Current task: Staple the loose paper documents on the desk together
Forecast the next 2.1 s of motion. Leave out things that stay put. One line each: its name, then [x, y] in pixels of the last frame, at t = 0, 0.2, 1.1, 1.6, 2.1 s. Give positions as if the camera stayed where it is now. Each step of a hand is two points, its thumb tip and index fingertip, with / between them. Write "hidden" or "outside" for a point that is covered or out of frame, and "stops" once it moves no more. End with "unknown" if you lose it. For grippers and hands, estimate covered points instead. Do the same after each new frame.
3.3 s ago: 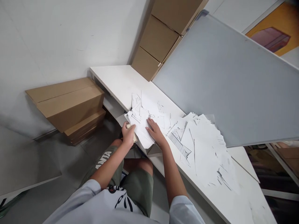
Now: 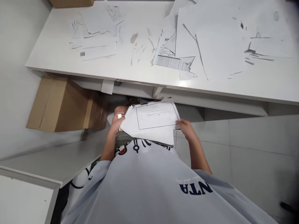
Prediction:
stack of white papers: [147, 132] [145, 131] [134, 123] [140, 123] [145, 121]
document sheets with printed black border: [156, 116] [166, 116] [164, 124] [183, 114] [135, 34]
right hand: [176, 120]/[176, 124] [184, 125]/[184, 126] [184, 136]/[184, 137] [213, 126]/[212, 125] [167, 54]/[162, 50]

